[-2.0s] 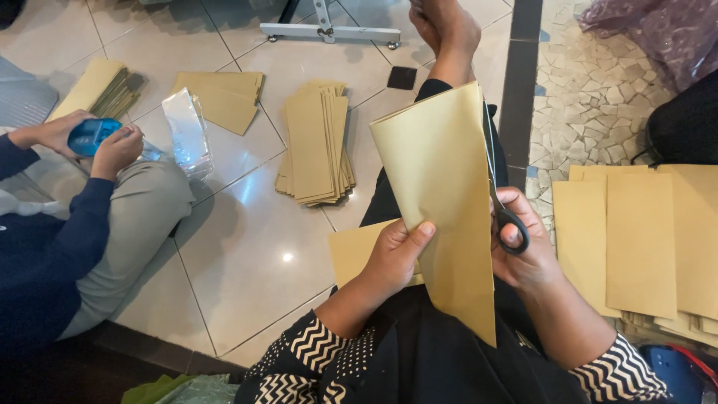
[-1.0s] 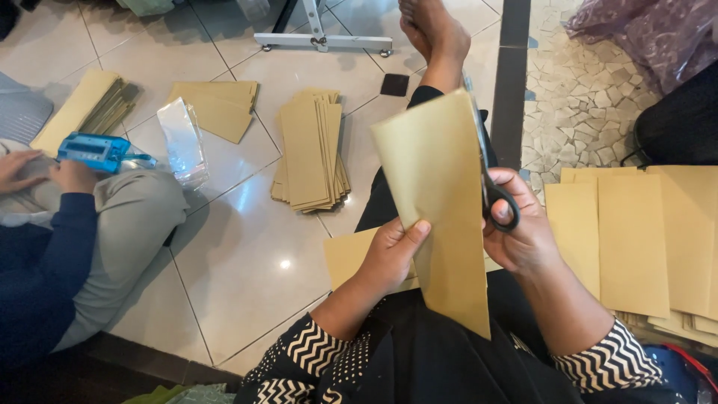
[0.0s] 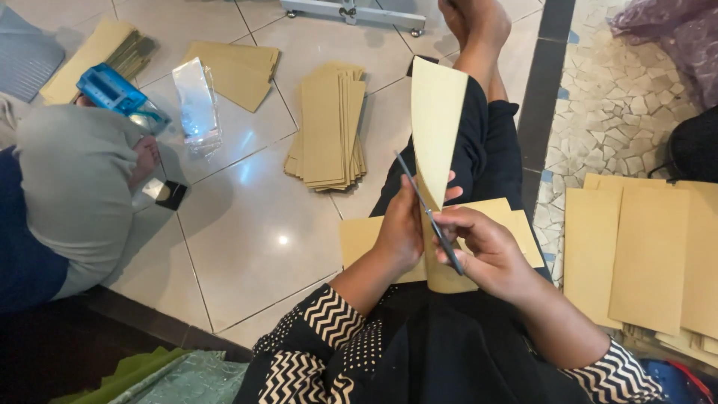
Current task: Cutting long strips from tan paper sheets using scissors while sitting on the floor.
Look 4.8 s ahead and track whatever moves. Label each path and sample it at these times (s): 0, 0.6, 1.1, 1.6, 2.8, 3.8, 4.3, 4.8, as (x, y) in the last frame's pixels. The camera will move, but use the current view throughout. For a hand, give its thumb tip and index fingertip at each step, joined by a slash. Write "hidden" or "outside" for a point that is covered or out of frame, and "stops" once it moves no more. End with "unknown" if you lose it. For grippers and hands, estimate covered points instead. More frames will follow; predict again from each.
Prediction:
black-handled scissors: (433, 221) (443, 228) (450, 229) (466, 225) (499, 198) (490, 208) (490, 207) (495, 203)
bunch of folded tan paper sheets: (438, 157) (442, 171) (449, 173) (445, 171) (467, 176) (484, 166) (476, 168) (483, 165)
left hand: (408, 182)/(440, 175) (441, 193)/(436, 153) (456, 194)/(443, 150) (441, 189)/(442, 165) (446, 194)/(435, 164) (466, 231)/(449, 178) (469, 221)/(431, 167) (445, 208)/(430, 172)
right hand: (441, 261)/(439, 219) (450, 268)/(444, 229) (460, 271)/(452, 231) (472, 262)/(467, 222) (482, 233)/(496, 193) (471, 239)/(492, 200) stops

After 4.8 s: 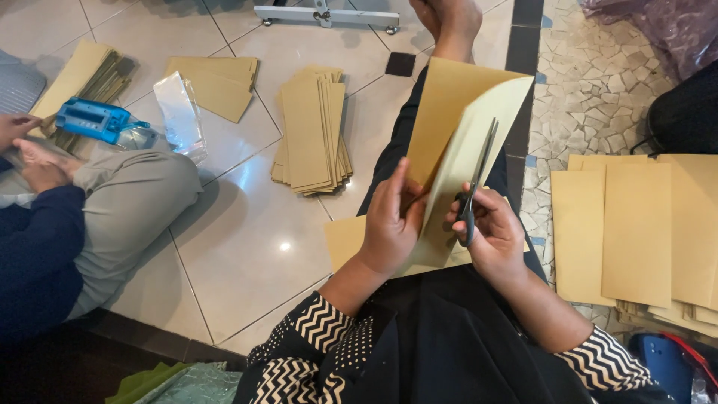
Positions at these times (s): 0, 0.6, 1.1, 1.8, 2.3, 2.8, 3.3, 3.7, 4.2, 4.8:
black-handled scissors: (473, 189) (533, 155) (464, 180) (434, 205) (437, 200) (421, 205) (482, 164) (543, 142) (494, 211) (446, 252)
bunch of folded tan paper sheets: (458, 151) (367, 140) (419, 162) (430, 175) (445, 169) (431, 170) (454, 154) (443, 152) (340, 134) (328, 127)
left hand: (425, 197)/(405, 163) (348, 173)/(341, 149) (401, 179)/(399, 165) (411, 195)/(410, 173) (415, 205)/(408, 163) (412, 189)/(405, 160) (434, 214)/(426, 185) (432, 219)/(423, 185) (361, 174)/(351, 151) (341, 162)/(334, 145)
right hand: (454, 226)/(468, 188) (510, 188)/(531, 153) (446, 215)/(464, 177) (426, 236)/(436, 201) (430, 231)/(440, 194) (427, 234)/(429, 200) (460, 202)/(485, 162) (500, 186)/(535, 143) (505, 259)/(493, 215) (485, 296)/(447, 262)

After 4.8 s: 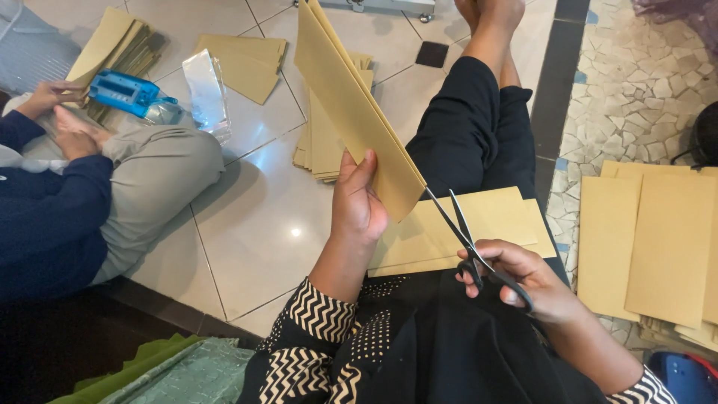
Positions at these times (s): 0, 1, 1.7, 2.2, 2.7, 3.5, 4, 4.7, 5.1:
black-handled scissors: (471, 249) (473, 251) (474, 248) (483, 250) (493, 241) (502, 227) (503, 218) (514, 212) (527, 201)
bunch of folded tan paper sheets: (359, 112) (349, 104) (359, 105) (383, 112) (402, 124) (427, 136) (436, 140) (459, 146) (472, 151)
left hand: (369, 149)/(363, 132) (372, 156)/(355, 134) (387, 165)/(370, 138) (408, 175)/(394, 149) (418, 183)/(402, 150) (440, 196)/(426, 161) (449, 208)/(438, 177) (461, 222)/(454, 195) (467, 227)/(462, 202)
right hand: (510, 297)/(471, 259) (497, 293)/(468, 258) (495, 294)/(474, 260) (499, 288)/(482, 249) (508, 281)/(487, 217) (506, 253)/(488, 217) (506, 252)/(490, 216) (520, 248)/(506, 212) (529, 244)/(520, 206)

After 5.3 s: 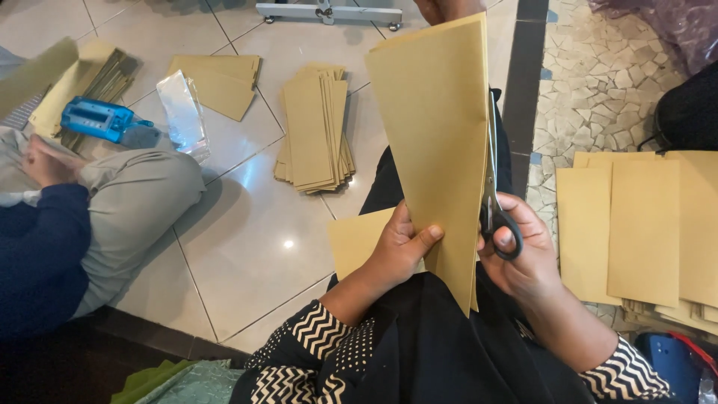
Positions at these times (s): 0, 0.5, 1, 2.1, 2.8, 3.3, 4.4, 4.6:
black-handled scissors: (492, 193) (507, 184) (525, 169) (465, 243) (459, 234) (464, 236) (475, 227) (472, 225)
bunch of folded tan paper sheets: (440, 151) (453, 158) (467, 164) (349, 130) (324, 119) (345, 119) (376, 134) (373, 134)
left hand: (442, 226)/(435, 202) (444, 231)/(441, 211) (450, 236)/(449, 219) (357, 161)/(351, 146) (354, 166)/(335, 148) (369, 176)/(352, 154) (397, 192)/(378, 159) (395, 194)/(377, 161)
right hand: (499, 234)/(490, 200) (511, 226)/(503, 190) (528, 215)/(521, 180) (499, 280)/(465, 250) (487, 271)/(459, 243) (491, 277)/(466, 245) (489, 262)/(468, 222) (483, 259)/(465, 225)

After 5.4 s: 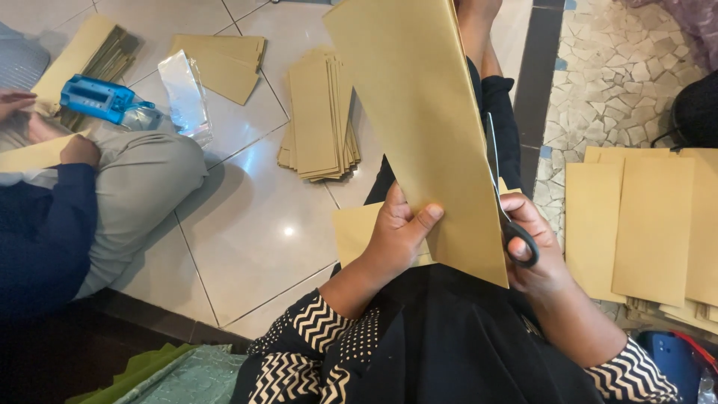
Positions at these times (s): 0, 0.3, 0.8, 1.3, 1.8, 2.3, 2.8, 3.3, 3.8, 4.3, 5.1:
black-handled scissors: (500, 208) (502, 202) (515, 191) (526, 186) (538, 175) (549, 161) (558, 153) (568, 145) (527, 159) (550, 175) (604, 159)
bunch of folded tan paper sheets: (426, 135) (428, 134) (448, 140) (464, 143) (477, 145) (484, 149) (493, 158) (501, 166) (455, 152) (278, 105) (304, 125)
left hand: (439, 205)/(431, 177) (442, 206)/(433, 181) (452, 216)/(445, 194) (455, 221)/(450, 202) (457, 226)/(454, 210) (458, 233)/(457, 200) (460, 238)/(459, 204) (462, 241)/(462, 209) (444, 223)/(440, 190) (276, 129)/(263, 103) (337, 134)/(322, 109)
right hand: (515, 244)/(494, 204) (512, 242)/(498, 207) (523, 239)/(510, 199) (538, 231)/(524, 196) (548, 227)/(537, 189) (562, 221)/(543, 188) (570, 212)/(561, 182) (579, 204)/(566, 180) (540, 205)/(537, 175) (563, 219)/(563, 190) (608, 186)/(611, 197)

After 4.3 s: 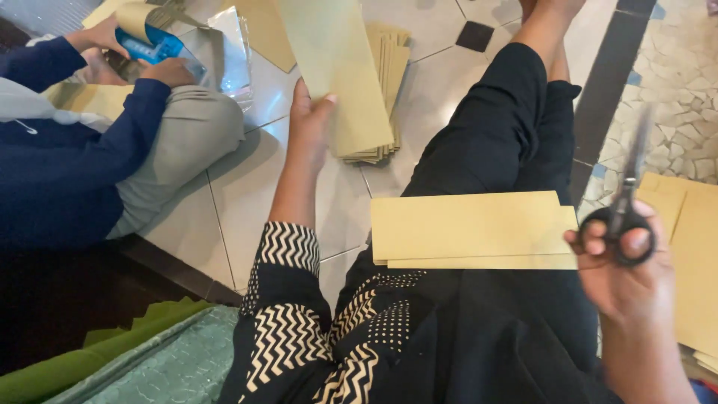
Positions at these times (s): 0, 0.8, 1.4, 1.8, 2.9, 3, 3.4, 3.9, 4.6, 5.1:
black-handled scissors: (626, 193) (691, 185) outside outside (520, 212) (519, 194) (551, 250) (526, 274) (507, 260) (522, 248)
bunch of folded tan paper sheets: (339, 73) (363, 101) stops
folded tan paper sheet: (467, 227) (467, 227) (523, 218) (619, 156) (460, 158) (451, 154) (423, 113) (426, 103) (428, 104) (460, 80)
left hand: (331, 99)/(321, 69) (386, 114)/(374, 85) (456, 242)/(487, 189) (451, 162)/(457, 139) (462, 161)/(459, 133) (445, 152)/(442, 128) (401, 124)/(402, 105) (384, 115)/(387, 92) (388, 119)/(385, 91) (436, 157)/(409, 106)
right hand: (634, 242)/(636, 211) (690, 215)/(690, 228) outside/(711, 238) outside (518, 237)/(506, 204) (521, 230)/(519, 202) (575, 304)/(548, 261) (567, 334)/(524, 280) (538, 315)/(507, 268) (545, 305)/(521, 250)

